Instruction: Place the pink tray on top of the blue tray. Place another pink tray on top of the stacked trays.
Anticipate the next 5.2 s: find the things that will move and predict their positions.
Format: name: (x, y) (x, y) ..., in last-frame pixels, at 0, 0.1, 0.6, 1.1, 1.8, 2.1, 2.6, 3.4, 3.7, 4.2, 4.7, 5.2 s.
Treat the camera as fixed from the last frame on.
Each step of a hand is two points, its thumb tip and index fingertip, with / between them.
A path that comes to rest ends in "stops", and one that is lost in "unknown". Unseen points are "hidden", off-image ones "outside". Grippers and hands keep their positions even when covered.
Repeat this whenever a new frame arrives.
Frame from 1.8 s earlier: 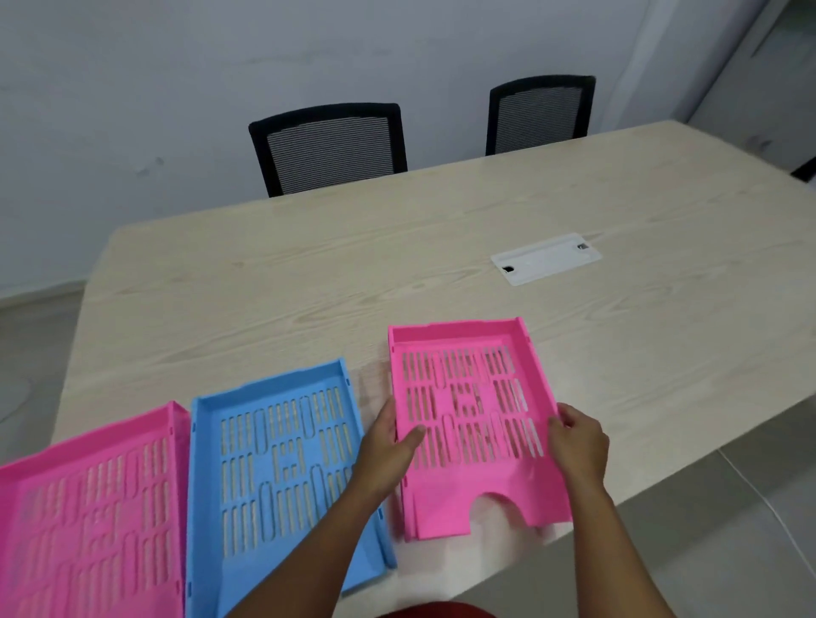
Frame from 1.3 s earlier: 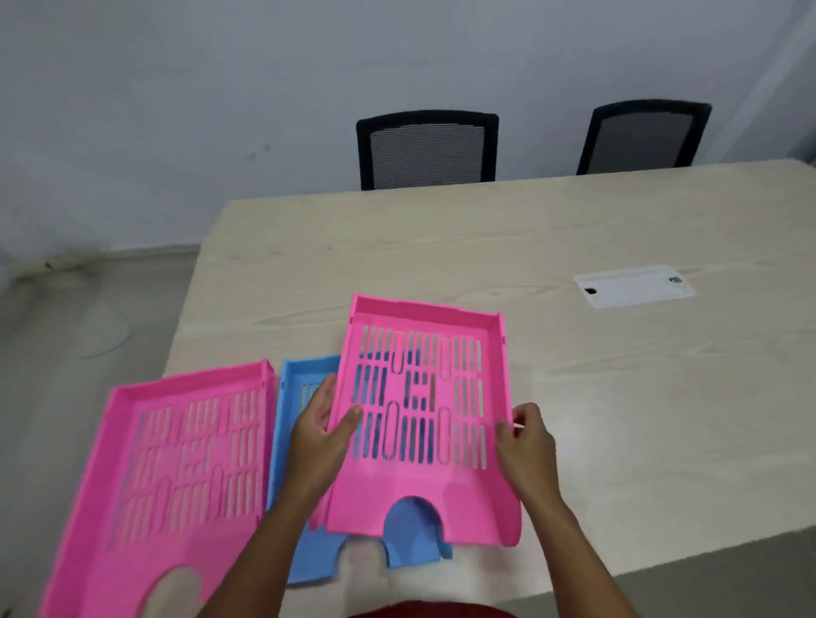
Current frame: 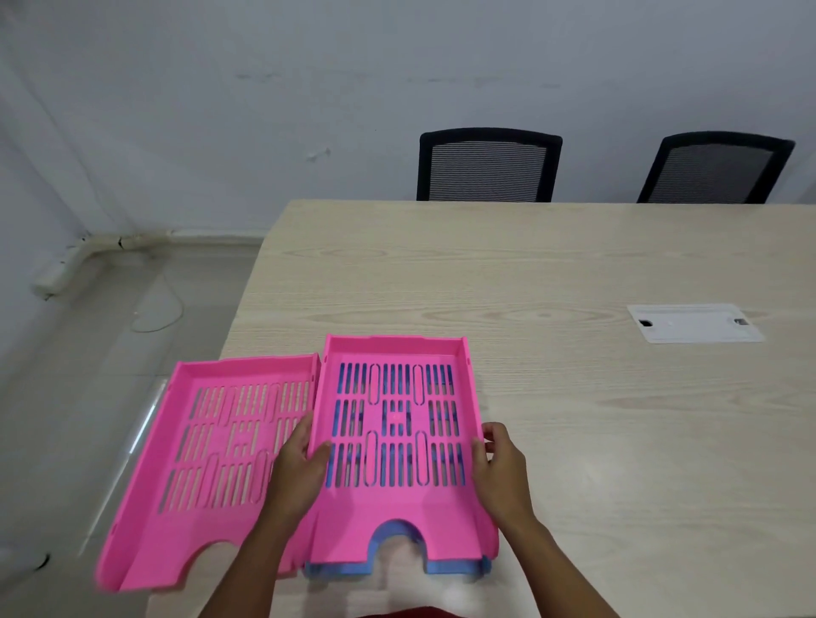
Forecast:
pink plastic tray: (396, 440) (404, 441) (451, 437) (442, 438) (441, 439) (435, 444) (435, 444) (435, 444) (435, 444) (435, 444) (443, 441) (425, 450)
blue plastic tray: (396, 459) (404, 459) (448, 457) (441, 457) (437, 459) (437, 459) (437, 459) (437, 459) (437, 459) (437, 459) (441, 454) (426, 465)
pink plastic tray: (235, 461) (235, 461) (235, 461) (235, 461) (235, 461) (235, 461) (235, 461) (329, 390) (424, 408) (441, 426) (441, 426) (421, 436)
left hand: (329, 445)/(313, 411) (338, 451)/(324, 414) (379, 455)/(379, 413) (367, 451)/(365, 409) (367, 444)/(359, 406) (319, 440)/(308, 408) (135, 484)/(105, 475) (240, 416)/(232, 392) (363, 449)/(346, 417) (377, 455)/(361, 431) (376, 413)/(383, 420) (351, 443)/(362, 440)
right hand: (479, 437)/(473, 437) (487, 438)/(481, 436) (539, 433)/(524, 435) (530, 441)/(516, 444) (520, 438)/(532, 413) (449, 409)/(455, 382) (287, 459)/(296, 441) (406, 401)/(390, 366) (507, 413)/(494, 391) (531, 439)/(517, 414) (514, 407)/(493, 417) (493, 407)/(471, 417)

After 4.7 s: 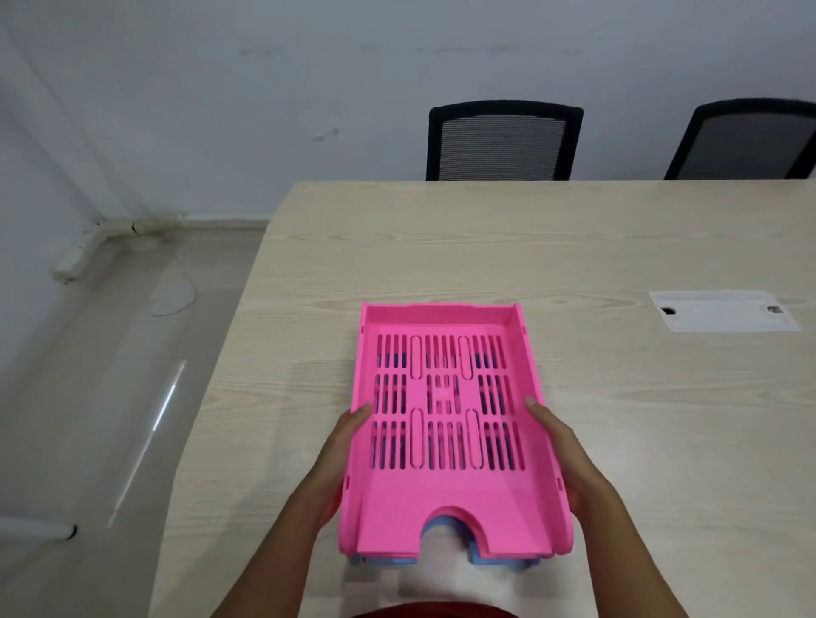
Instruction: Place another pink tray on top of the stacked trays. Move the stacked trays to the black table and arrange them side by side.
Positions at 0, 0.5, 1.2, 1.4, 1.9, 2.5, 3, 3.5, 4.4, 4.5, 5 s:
pink plastic tray: (446, 436) (427, 445) hidden hidden hidden outside outside outside stops
blue plastic tray: (445, 449) (429, 459) outside outside outside outside outside outside outside stops
pink plastic tray: (445, 419) (424, 430) outside outside outside outside outside outside outside outside outside
left hand: (375, 408)/(384, 413) (348, 438)/(361, 434) outside outside unknown
right hand: (521, 402)/(500, 412) (499, 402)/(476, 412) (10, 533)/(13, 571) outside outside outside outside outside outside outside outside

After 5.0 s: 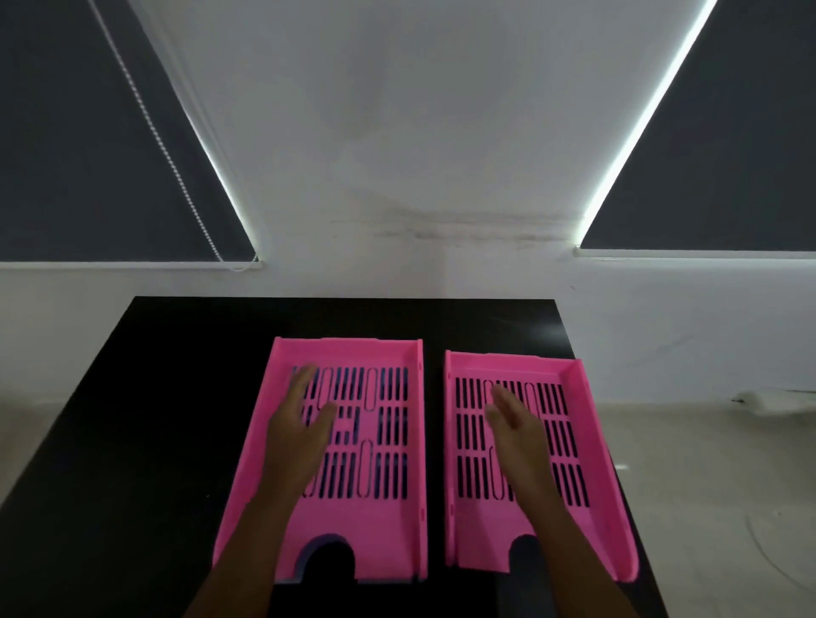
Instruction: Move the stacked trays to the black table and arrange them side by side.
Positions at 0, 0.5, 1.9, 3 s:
pink plastic tray: (340, 449) (325, 419) (213, 453) (213, 453)
blue plastic tray: (343, 460) (343, 460) (343, 460) (351, 441)
left hand: (328, 403)/(308, 361) (230, 410)/(237, 383) (244, 434)/(217, 401) (277, 455)/(269, 415)
right hand: (487, 409)/(494, 386) (379, 407)/(379, 377) (372, 407)/(374, 397) (423, 452)/(424, 430)

